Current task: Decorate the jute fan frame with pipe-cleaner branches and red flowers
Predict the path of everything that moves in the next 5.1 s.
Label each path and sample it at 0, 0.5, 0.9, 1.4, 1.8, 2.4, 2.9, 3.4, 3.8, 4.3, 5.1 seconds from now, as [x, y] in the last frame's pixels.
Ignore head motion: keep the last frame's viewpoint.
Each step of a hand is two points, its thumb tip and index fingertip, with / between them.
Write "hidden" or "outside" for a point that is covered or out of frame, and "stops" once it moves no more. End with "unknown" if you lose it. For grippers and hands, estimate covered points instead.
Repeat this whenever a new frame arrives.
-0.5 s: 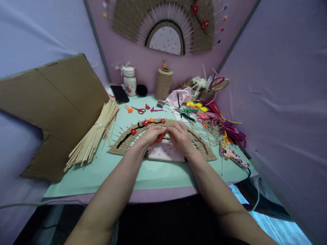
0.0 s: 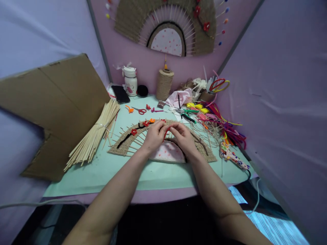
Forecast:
short red pipe cleaner: [167, 131] [169, 129] [171, 127] [167, 124] [168, 122] [167, 125] [165, 124] [165, 126] [165, 124] [168, 127] [169, 128]
left hand: [168, 125]/[167, 131] [169, 125]/[169, 130] [169, 125]/[168, 131] [168, 124]/[167, 129] [172, 125]/[169, 124] [170, 124]/[166, 124] [174, 126]/[170, 126] [172, 127]/[171, 127] [172, 126]/[170, 128] [174, 127]/[168, 128] [170, 131]/[171, 132]
right hand: [171, 128]/[169, 128] [170, 127]/[169, 129] [171, 127]/[170, 127] [169, 129]/[170, 126] [173, 127]/[173, 127] [172, 127]/[172, 126] [170, 129]/[168, 127] [171, 129]/[170, 130] [171, 129]/[171, 129] [173, 129]/[172, 130] [173, 130]/[174, 133]

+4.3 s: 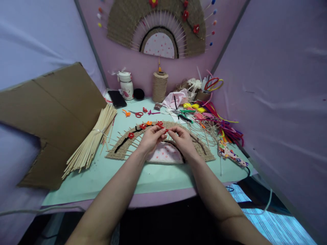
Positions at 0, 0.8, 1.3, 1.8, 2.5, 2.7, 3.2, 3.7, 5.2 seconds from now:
right hand: [168, 131]/[167, 132] [169, 132]/[170, 135] [167, 130]/[167, 133] [168, 135]/[169, 139] [168, 133]/[166, 133] [167, 133]/[166, 133] [168, 133]/[171, 136] [171, 134]/[170, 131] [170, 136]/[172, 139]

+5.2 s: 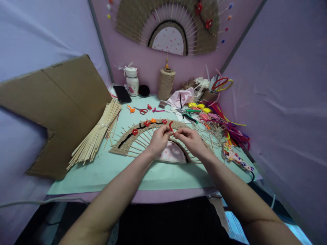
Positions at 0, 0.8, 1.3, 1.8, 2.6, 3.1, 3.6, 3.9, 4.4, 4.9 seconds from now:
short red pipe cleaner: [171, 127] [175, 128] [175, 133] [180, 129] [180, 130] [180, 129] [181, 130] [180, 130] [180, 130] [178, 134]
left hand: [172, 132]/[173, 133] [179, 133]/[171, 132] [178, 138]/[173, 136] [175, 134]/[175, 132] [171, 131]/[174, 132] [172, 132]/[174, 133] [172, 132]/[174, 133] [172, 133]/[175, 134] [175, 134]/[175, 137] [175, 132]/[174, 133]
right hand: [175, 134]/[177, 138] [175, 135]/[174, 133] [173, 139]/[172, 138] [175, 131]/[175, 131] [174, 130]/[173, 130] [174, 129]/[174, 133] stops

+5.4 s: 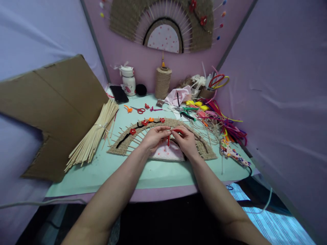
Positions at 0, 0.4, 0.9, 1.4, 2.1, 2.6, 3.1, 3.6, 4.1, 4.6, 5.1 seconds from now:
short red pipe cleaner: [170, 136] [171, 133] [171, 137] [169, 135] [168, 138] [171, 137] [174, 140] [175, 138] [174, 130] [172, 131] [176, 143]
left hand: [173, 132]/[170, 128] [174, 132]/[172, 129] [175, 140]/[174, 135] [174, 133]/[172, 134] [174, 135]/[173, 134] [174, 134]/[173, 133] [177, 134]/[173, 132] [177, 134]/[175, 133] [176, 133]/[175, 129] [174, 129]/[172, 126] [179, 138]/[173, 133]
right hand: [172, 131]/[171, 132] [178, 129]/[177, 129] [180, 127]/[177, 130] [181, 129]/[177, 123] [177, 131]/[173, 131] [175, 133]/[174, 132] [176, 133]/[177, 132] [176, 133]/[176, 133] [175, 133]/[175, 130] [177, 130]/[177, 130] [179, 135]/[174, 132]

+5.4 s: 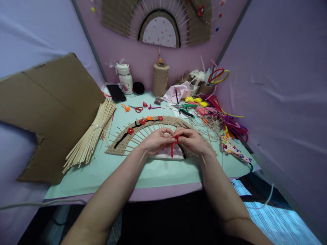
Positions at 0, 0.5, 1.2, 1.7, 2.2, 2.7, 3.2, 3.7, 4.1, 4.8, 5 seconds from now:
short red pipe cleaner: [174, 143] [173, 144] [174, 141] [175, 136] [171, 141] [171, 142] [175, 143] [176, 142] [177, 141] [174, 141] [173, 140]
left hand: [178, 140]/[173, 134] [179, 140]/[172, 136] [179, 141]/[174, 136] [175, 134]/[175, 135] [173, 135]/[173, 138] [173, 136]/[172, 136] [175, 139]/[173, 137] [175, 138]/[173, 136] [175, 138]/[172, 133] [174, 135]/[172, 132] [172, 134]/[170, 130]
right hand: [176, 139]/[174, 138] [176, 140]/[175, 139] [177, 135]/[177, 134] [177, 131]/[177, 131] [174, 133]/[174, 137] [174, 135]/[175, 139] [174, 135]/[176, 141] [175, 133]/[176, 139] [175, 131]/[179, 136] [175, 131]/[178, 136] [174, 132]/[176, 136]

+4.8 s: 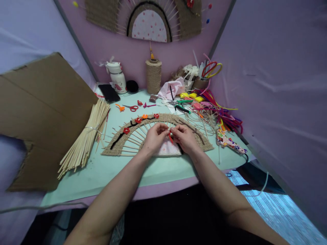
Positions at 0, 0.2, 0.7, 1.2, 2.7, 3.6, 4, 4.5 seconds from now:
short red pipe cleaner: [171, 137] [169, 137] [170, 137] [169, 138] [169, 136] [175, 142] [170, 131] [166, 122]
left hand: [170, 132]/[168, 129] [168, 131]/[166, 127] [168, 131]/[167, 128] [167, 132]/[165, 128] [167, 128]/[163, 125] [176, 135]/[171, 138] [169, 127]/[166, 130] [162, 120]/[160, 122]
right hand: [170, 128]/[175, 133] [170, 129]/[172, 133] [171, 130]/[171, 130] [169, 132]/[170, 135] [168, 131]/[170, 133] [175, 136]/[176, 138] [171, 125]/[171, 126] [164, 122]/[164, 128]

